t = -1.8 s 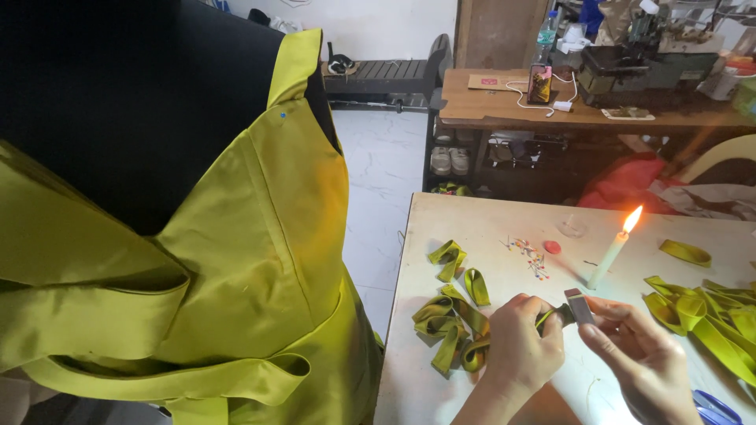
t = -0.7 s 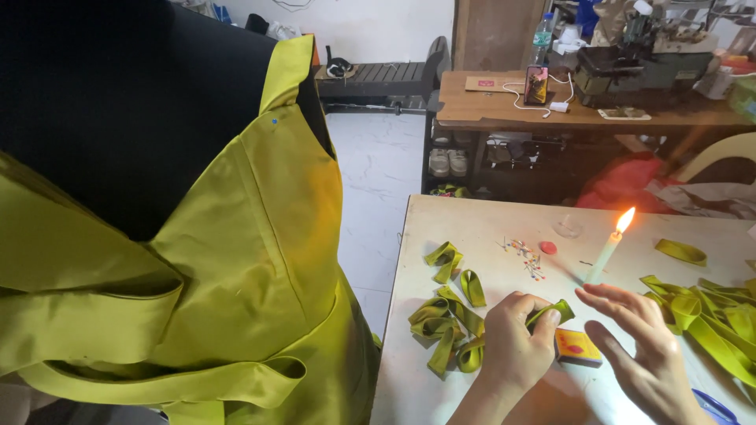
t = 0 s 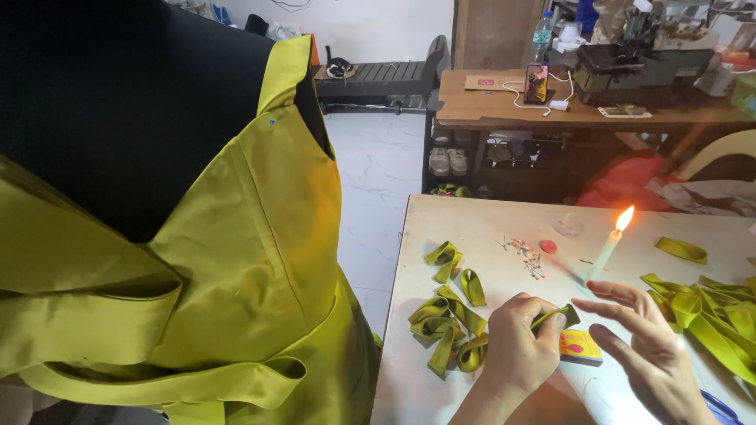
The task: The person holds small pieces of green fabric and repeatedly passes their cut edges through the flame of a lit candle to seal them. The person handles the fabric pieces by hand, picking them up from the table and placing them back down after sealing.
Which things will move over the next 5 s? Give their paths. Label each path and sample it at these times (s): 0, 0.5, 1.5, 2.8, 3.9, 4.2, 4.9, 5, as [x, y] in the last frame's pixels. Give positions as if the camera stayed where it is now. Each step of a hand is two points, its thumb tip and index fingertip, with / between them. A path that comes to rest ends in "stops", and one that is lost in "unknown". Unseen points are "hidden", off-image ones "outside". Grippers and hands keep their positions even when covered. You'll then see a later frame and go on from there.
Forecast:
small green fabric loop: [471, 288] [471, 288] [471, 288] [471, 288] [475, 281] [476, 280] [516, 311] [524, 311]
left hand: [558, 316]/[559, 319] [546, 304]/[548, 316] [556, 312]/[559, 318] [568, 319]/[571, 320] [468, 302]/[477, 300] [492, 321]/[490, 307] [493, 329]/[504, 327] [495, 325]/[521, 312]
right hand: [595, 331]/[578, 305] [586, 343]/[576, 311] [591, 341]/[575, 307] [585, 331]/[593, 318] unknown

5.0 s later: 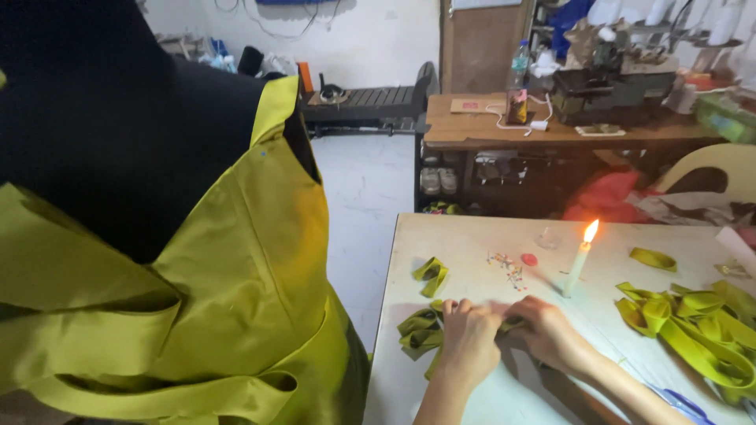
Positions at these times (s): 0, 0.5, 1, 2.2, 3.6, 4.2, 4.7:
small green fabric loop: [509, 323] [546, 320] [552, 319] [607, 254] [612, 247] [600, 266] [547, 308]
left hand: [481, 338]/[506, 325] [527, 319]/[530, 308] [529, 317]/[529, 310] [499, 303]/[498, 289] [501, 306]/[501, 294] [511, 310]/[511, 299] [545, 314]/[542, 302]
right hand: [506, 339]/[502, 324] [553, 327]/[566, 333] [555, 329]/[566, 335] [621, 256]/[620, 261] [627, 254]/[629, 259] [608, 282]/[611, 258] [547, 340]/[561, 321]

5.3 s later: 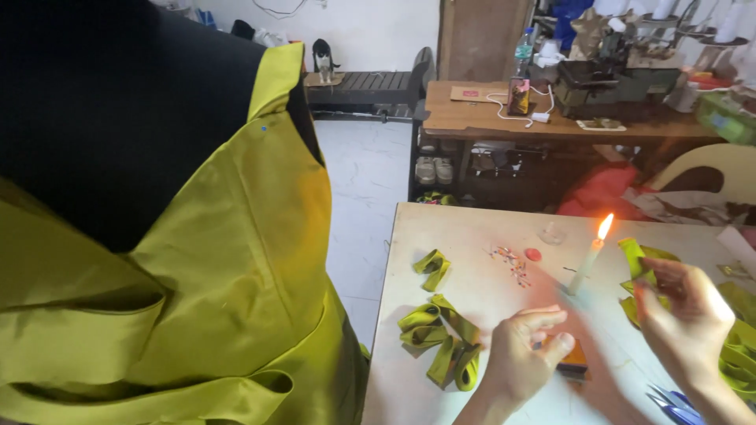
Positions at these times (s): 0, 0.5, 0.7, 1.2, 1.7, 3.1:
small green fabric loop: [638, 262] [620, 252] [614, 254] [619, 252] [623, 253] [533, 310]
left hand: [569, 336]/[566, 312] [560, 337]/[561, 322] [560, 336]/[560, 322] [558, 337]/[561, 323] [557, 338]/[560, 324] [530, 307]/[531, 309]
right hand: [643, 281]/[649, 263] [630, 273]/[633, 255] [624, 274]/[628, 258] [629, 271]/[632, 255] [631, 272]/[634, 255] [551, 335]/[545, 326]

